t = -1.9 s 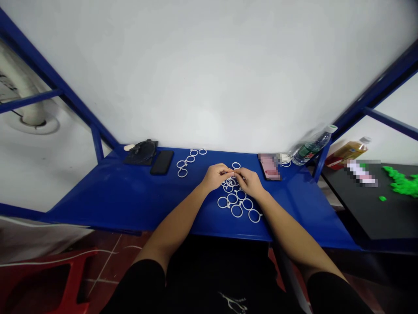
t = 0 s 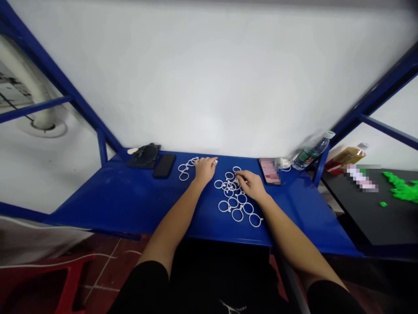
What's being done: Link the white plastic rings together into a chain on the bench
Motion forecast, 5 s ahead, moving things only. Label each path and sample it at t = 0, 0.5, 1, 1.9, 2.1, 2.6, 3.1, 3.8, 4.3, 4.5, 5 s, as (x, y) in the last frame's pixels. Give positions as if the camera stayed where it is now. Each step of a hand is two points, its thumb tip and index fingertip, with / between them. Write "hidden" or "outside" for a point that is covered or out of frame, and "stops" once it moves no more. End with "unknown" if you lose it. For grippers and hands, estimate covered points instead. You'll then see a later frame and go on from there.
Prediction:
white plastic ring: (212, 161) (232, 174) (231, 175) hidden hidden hidden hidden hidden hidden hidden hidden
white plastic ring: (184, 176) (184, 176) (184, 176) (198, 174) (206, 173) (210, 175) (231, 178) (231, 179) hidden hidden hidden
white plastic ring: (183, 167) (183, 167) (183, 167) (196, 166) (203, 165) (214, 165) (214, 165) (214, 165) (214, 166) (214, 167) (233, 177)
white plastic ring: (192, 163) (192, 163) (192, 163) (201, 159) stops
white plastic ring: (195, 160) (195, 160) (195, 160) (205, 157) (209, 155) stops
left hand: (215, 163)/(217, 159) (237, 173)/(237, 172) (236, 171)/(236, 173) (203, 170)/(199, 161) (208, 168)/(208, 160) (209, 171)/(210, 171) (233, 176)/(235, 177) (233, 177)/(234, 179) (213, 170)/(215, 169) (213, 170)/(214, 170) (238, 179)/(236, 174)

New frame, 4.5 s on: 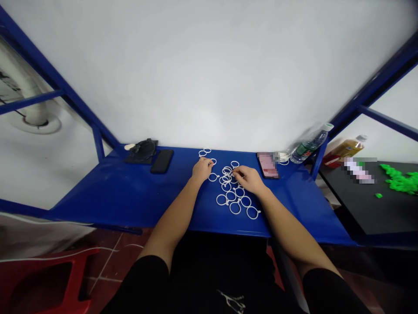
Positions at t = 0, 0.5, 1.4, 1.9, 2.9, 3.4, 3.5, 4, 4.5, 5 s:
white plastic ring: (212, 161) (229, 170) (230, 168) (225, 166) hidden hidden hidden hidden hidden hidden
white plastic ring: (202, 153) (202, 153) (202, 153) (202, 153) (203, 155) (204, 156) (205, 156) (208, 160) (209, 160) (231, 159)
white plastic ring: (207, 150) (207, 150) (207, 150) (207, 150) (207, 150) (208, 150) (209, 151) (209, 159) (210, 159) (225, 160)
left hand: (212, 165)/(213, 165) (236, 173)/(234, 168) (233, 171)/(235, 171) (235, 170)/(239, 168) (210, 160)/(208, 152) (213, 161)/(212, 152) (214, 161)/(212, 150) (212, 161)/(212, 161) (212, 161)/(211, 163) (229, 164)/(229, 164)
right hand: (235, 173)/(233, 175) (237, 171)/(231, 166) (236, 173)/(237, 180) (237, 168)/(239, 180) (234, 171)/(233, 170) (235, 174)/(238, 177) (235, 174)/(240, 178) (236, 172)/(238, 169) (239, 168)/(236, 171) (239, 167)/(237, 159)

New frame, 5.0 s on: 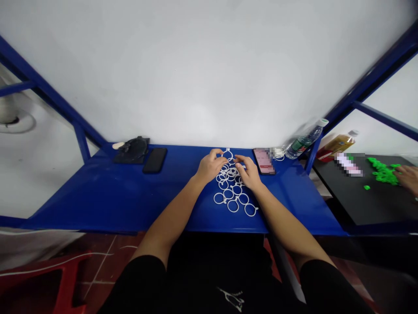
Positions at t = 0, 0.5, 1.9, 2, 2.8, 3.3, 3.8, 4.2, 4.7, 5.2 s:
bunch of white plastic rings: (232, 189) (233, 190) (233, 190) (233, 190) (233, 190) (233, 191) (232, 187) (231, 186) (231, 186) (223, 183)
white plastic ring: (227, 156) (229, 164) (231, 165) (230, 164) (231, 163) (233, 162) (232, 161) hidden hidden hidden
white plastic ring: (222, 158) hidden hidden (226, 165) (233, 161) (236, 160) (224, 157) hidden hidden hidden
left hand: (226, 161)/(225, 161) (232, 164)/(231, 162) (227, 165)/(231, 165) (227, 162)/(228, 158) (229, 161)/(229, 157) (229, 165)/(230, 166) (220, 161)/(218, 163) (227, 172)/(224, 159) (232, 178)/(229, 165) (221, 195)/(221, 165)
right hand: (236, 164)/(233, 156) (235, 165)/(233, 164) (231, 170)/(228, 167) (232, 168)/(229, 166) (232, 168)/(235, 168) (235, 166)/(236, 167) (236, 164)/(236, 159) (235, 190)/(232, 160) (237, 205)/(234, 169) (221, 187)/(219, 165)

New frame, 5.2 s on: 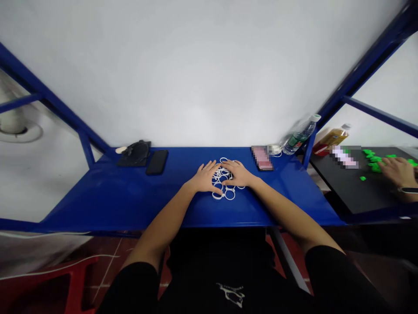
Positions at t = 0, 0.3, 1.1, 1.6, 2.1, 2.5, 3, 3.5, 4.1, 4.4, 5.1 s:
white plastic ring: hidden hidden hidden hidden hidden hidden hidden (221, 166) (222, 170) (213, 159) (207, 147)
left hand: (221, 193)/(220, 164) (218, 178)/(216, 164) (221, 185)/(220, 168) (219, 179)/(219, 167) (217, 173)/(217, 167) (219, 171)/(220, 168) (221, 171)/(221, 169) (220, 169)/(220, 172) (223, 174)/(222, 175) (215, 167)/(215, 167) (217, 171)/(217, 164)
right hand: (221, 184)/(219, 164) (220, 178)/(217, 163) (222, 188)/(218, 166) (220, 183)/(216, 167) (225, 170)/(221, 167) (229, 164)/(222, 159) (232, 163)/(227, 168) (226, 171)/(221, 171) (229, 172)/(225, 177) (229, 167)/(224, 160) (231, 168)/(228, 163)

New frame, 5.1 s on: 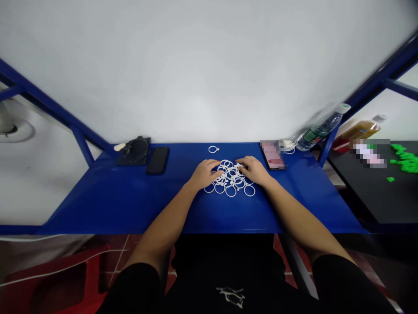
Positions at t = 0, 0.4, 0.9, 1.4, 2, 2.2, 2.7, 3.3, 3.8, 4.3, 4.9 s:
white plastic ring: hidden hidden (227, 174) (228, 176) (211, 156) (213, 146) stops
white plastic ring: hidden hidden hidden hidden hidden hidden hidden (227, 176) (213, 153) stops
left hand: (223, 171)/(222, 163) (230, 180)/(229, 176) (227, 174)/(226, 177) (230, 176)/(229, 178) (210, 161)/(210, 153) (217, 167)/(218, 162) (225, 170)/(226, 162) (232, 177)/(231, 177) (212, 164)/(212, 154) (219, 170)/(220, 165) (227, 172)/(225, 171)
right hand: (238, 167)/(235, 161) (238, 163)/(236, 158) (234, 173)/(230, 170) (239, 174)/(233, 178) (242, 167)/(233, 164) (242, 170)/(236, 166) (239, 170)/(236, 171) (239, 173)/(234, 180) (235, 173)/(226, 172) (235, 175)/(227, 173) (232, 174)/(228, 173)

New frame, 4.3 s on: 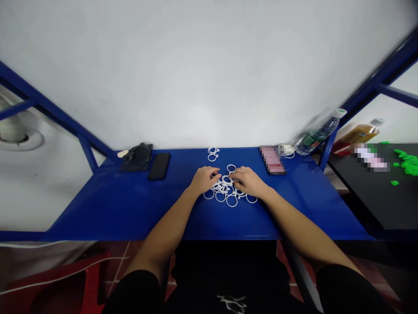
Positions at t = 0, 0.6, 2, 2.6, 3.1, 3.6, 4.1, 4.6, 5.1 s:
white plastic ring: hidden (225, 178) (205, 163) stops
white plastic ring: hidden hidden hidden (229, 174) (227, 178) (229, 181) (207, 159) (220, 160) (220, 160)
left hand: (219, 175)/(220, 170) (227, 177)/(226, 177) (223, 178)/(223, 175) (227, 182)/(225, 181) (225, 176)/(225, 179) (229, 181)/(227, 184) (210, 164)/(208, 164) (211, 168)/(210, 162) (217, 171)/(218, 165)
right hand: (235, 181)/(228, 178) (232, 179)/(228, 179) (233, 178)/(228, 177) (233, 173)/(228, 172) (231, 179)/(225, 177) (237, 179)/(231, 181) (233, 176)/(227, 166) (229, 184)/(225, 184) (228, 182)/(224, 174)

